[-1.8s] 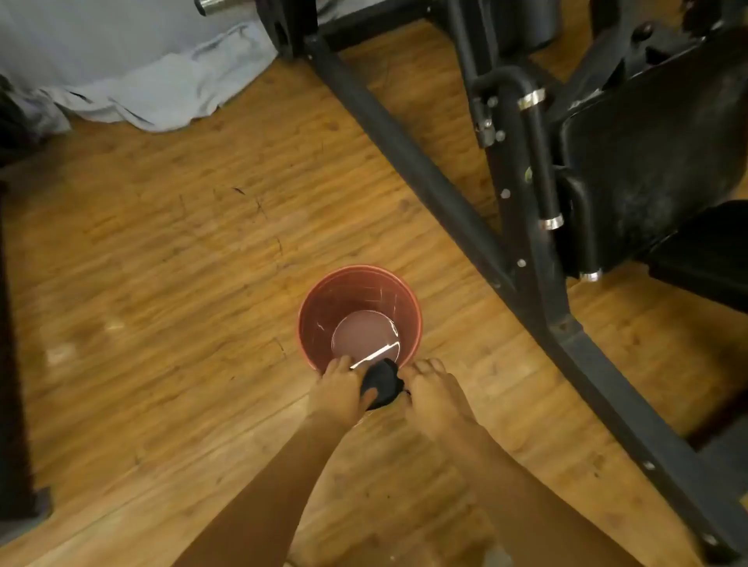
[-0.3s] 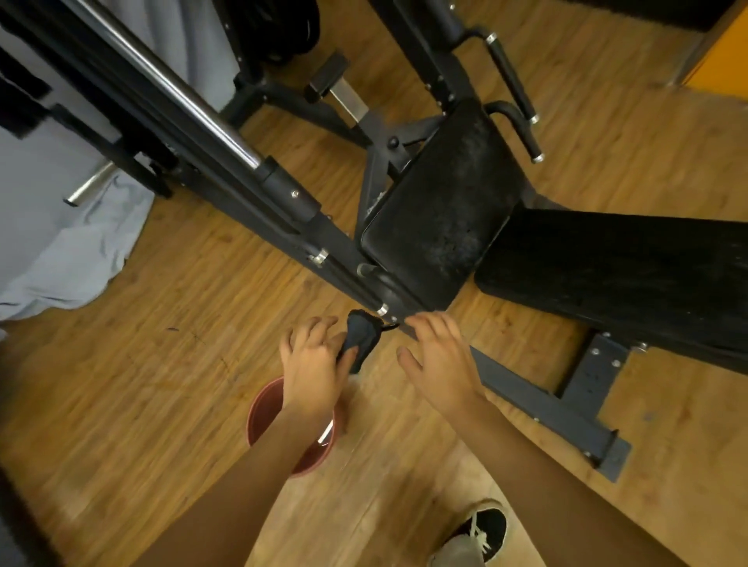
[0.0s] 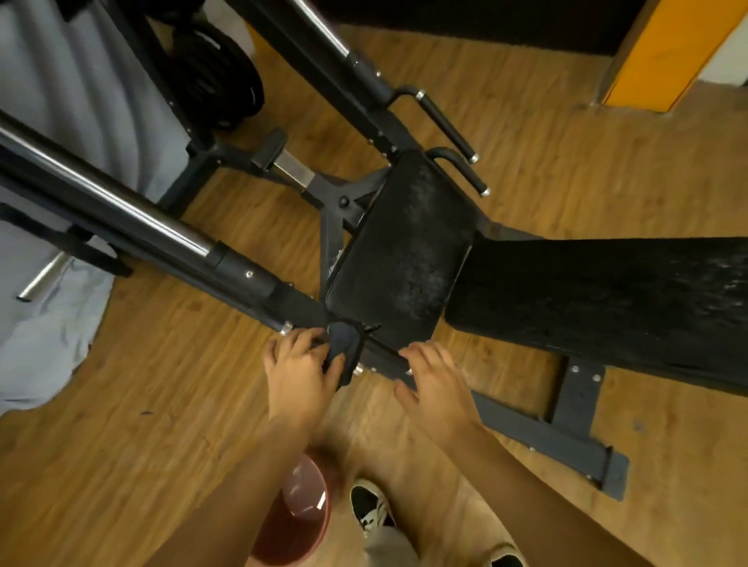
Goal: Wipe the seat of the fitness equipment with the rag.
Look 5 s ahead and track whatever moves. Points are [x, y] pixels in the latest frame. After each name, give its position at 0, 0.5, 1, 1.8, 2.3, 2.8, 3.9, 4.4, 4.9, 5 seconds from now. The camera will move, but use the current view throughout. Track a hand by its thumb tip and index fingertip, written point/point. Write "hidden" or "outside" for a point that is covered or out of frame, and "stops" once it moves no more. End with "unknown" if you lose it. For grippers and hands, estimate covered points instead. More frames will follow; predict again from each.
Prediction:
dark blue-gray rag: [341, 350] [360, 236] [376, 201] [394, 177] [407, 165] [404, 170] [402, 176] [405, 168] [399, 179] [400, 177]
left hand: [335, 357]/[327, 356] [355, 240]/[344, 243] [372, 203]/[364, 202] [398, 166]/[390, 164] [403, 174]/[416, 154] [411, 171]/[414, 153] [400, 176]/[408, 158] [404, 165]/[413, 147] [399, 175]/[406, 156] [401, 173]/[408, 155]
right hand: [399, 378]/[403, 350] [407, 278]/[421, 253] [409, 245]/[420, 225] [395, 229]/[413, 212] stops

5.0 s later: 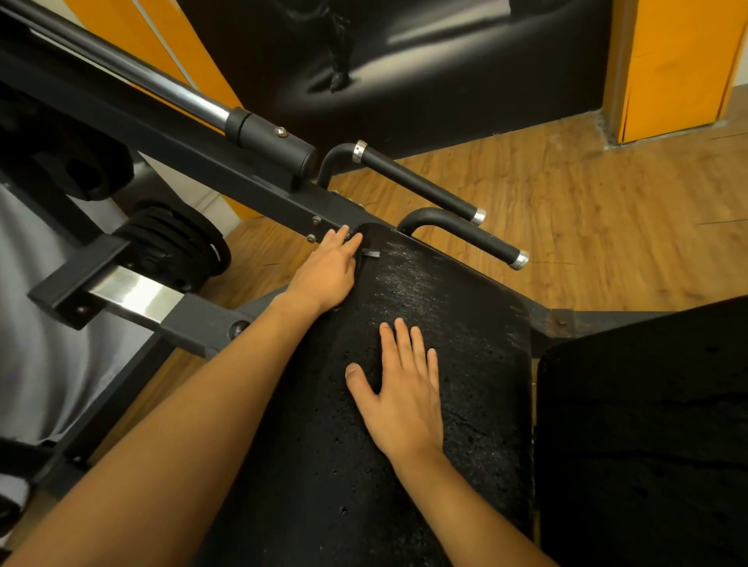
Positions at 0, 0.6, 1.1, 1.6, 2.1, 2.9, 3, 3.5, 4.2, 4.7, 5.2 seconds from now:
dark blue-gray rag: [353, 265] [340, 289] [333, 306] [334, 300] [323, 327] [315, 347] [312, 347] [303, 367] [283, 410] [259, 460] [248, 484]
left hand: [350, 257]/[356, 226] [334, 285]/[340, 251] [327, 304]/[334, 267] [327, 299]/[335, 264] [318, 320]/[329, 283] [309, 340]/[320, 298] [305, 347]/[316, 303] [294, 362]/[311, 317] [280, 407]/[293, 352] [252, 467]/[268, 397] [239, 494]/[259, 420]

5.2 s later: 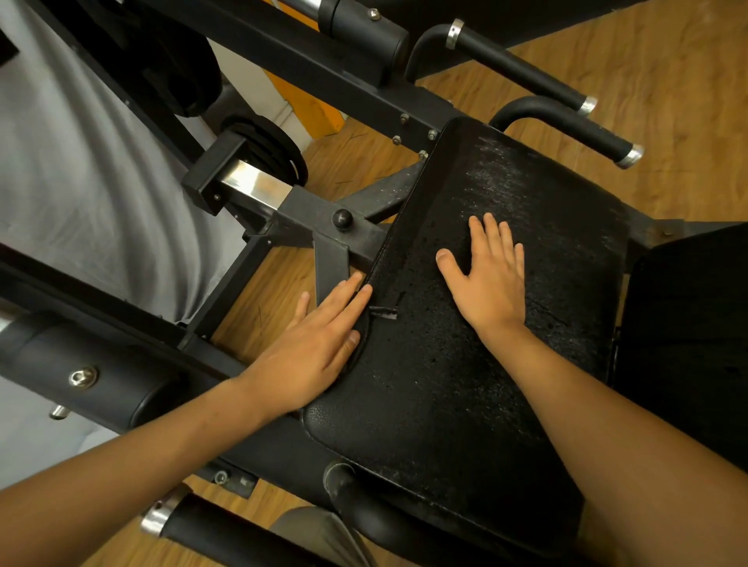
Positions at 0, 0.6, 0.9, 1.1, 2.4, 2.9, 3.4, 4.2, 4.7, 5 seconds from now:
dark blue-gray rag: [361, 329] [344, 364] [380, 293] [410, 232] [464, 134] [462, 133] [452, 150] [449, 160] [450, 166] [434, 179]
left hand: [356, 334]/[367, 284] [343, 372]/[350, 314] [380, 290]/[386, 243] [406, 226]/[414, 184] [472, 129]/[469, 99] [463, 128]/[467, 101] [448, 149]/[450, 115] [443, 161]/[447, 124] [444, 164]/[452, 125] [435, 161]/[436, 132]

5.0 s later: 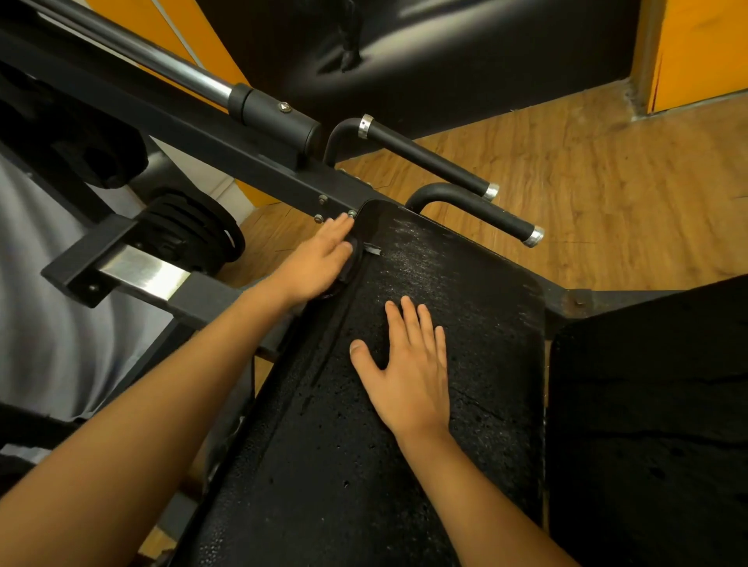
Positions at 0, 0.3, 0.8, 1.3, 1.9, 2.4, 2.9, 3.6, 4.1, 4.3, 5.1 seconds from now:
dark blue-gray rag: [348, 262] [350, 263] [350, 270] [341, 288] [336, 300] [336, 299] [326, 323] [313, 349] [296, 385] [298, 385] [280, 430]
left hand: [347, 245]/[348, 215] [351, 253]/[347, 218] [346, 257]/[350, 221] [336, 284]/[338, 245] [333, 295]/[336, 255] [335, 294]/[337, 254] [324, 312]/[323, 270] [314, 342]/[312, 294] [294, 386]/[296, 331] [296, 380]/[297, 326] [281, 427]/[285, 362]

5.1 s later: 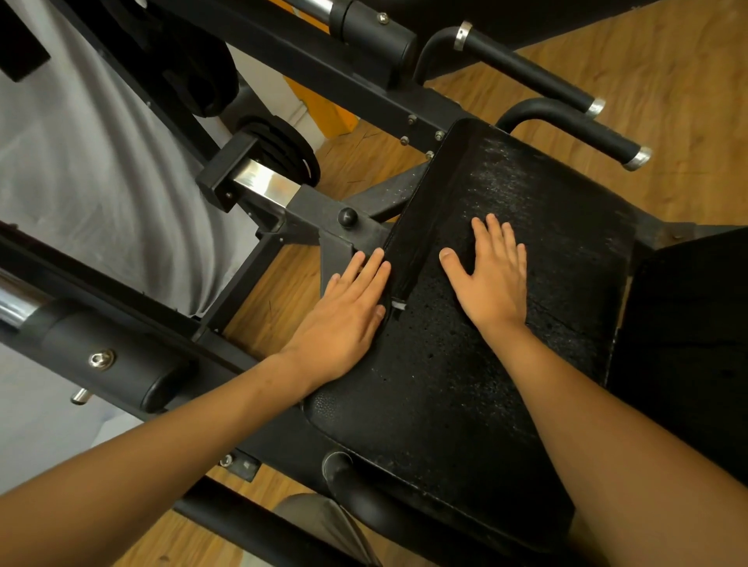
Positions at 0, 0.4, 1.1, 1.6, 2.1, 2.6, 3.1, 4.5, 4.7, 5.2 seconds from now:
dark blue-gray rag: [382, 310] [358, 355] [419, 237] [464, 149] [476, 135] [479, 131] [479, 137] hidden hidden hidden
left hand: [384, 307]/[386, 258] [357, 362]/[362, 305] [418, 227]/[425, 187] [466, 138]/[467, 110] [485, 116]/[482, 97] [484, 126]/[494, 102] [483, 150]/[491, 121] [483, 160]/[489, 119] [486, 150]/[485, 117] [475, 162]/[492, 124]

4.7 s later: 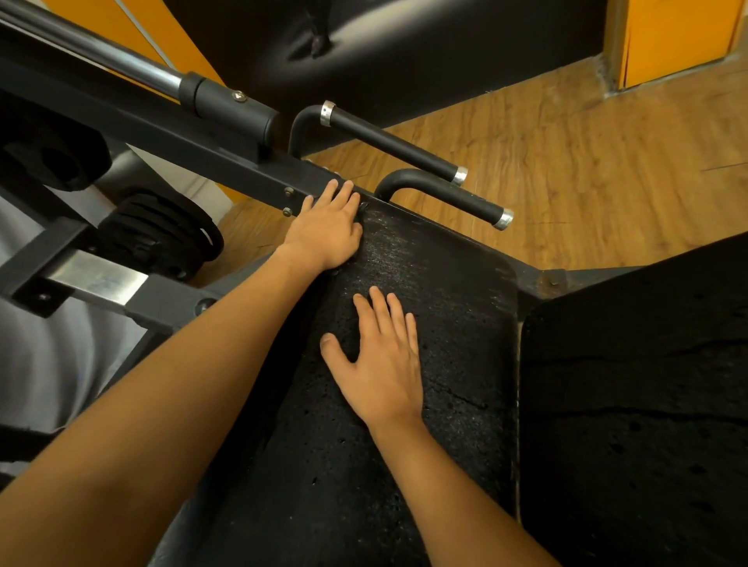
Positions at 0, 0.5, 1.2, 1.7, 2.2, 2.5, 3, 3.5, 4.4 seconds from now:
dark blue-gray rag: hidden hidden hidden hidden [336, 261] [328, 281] [322, 295] [324, 306] [308, 338]
left hand: [361, 221]/[357, 189] [351, 233]/[363, 196] [345, 245]/[358, 214] [328, 276]/[345, 241] [333, 273]/[351, 240] [329, 301]/[343, 263] [325, 315]/[340, 276] [326, 327]/[342, 285] [313, 367]/[322, 317]
right hand: [329, 329]/[359, 287] [329, 329]/[359, 287] [329, 330]/[360, 289] [332, 330]/[360, 289] [349, 328]/[360, 289] [350, 331]/[364, 293] [368, 350]/[386, 311] stops

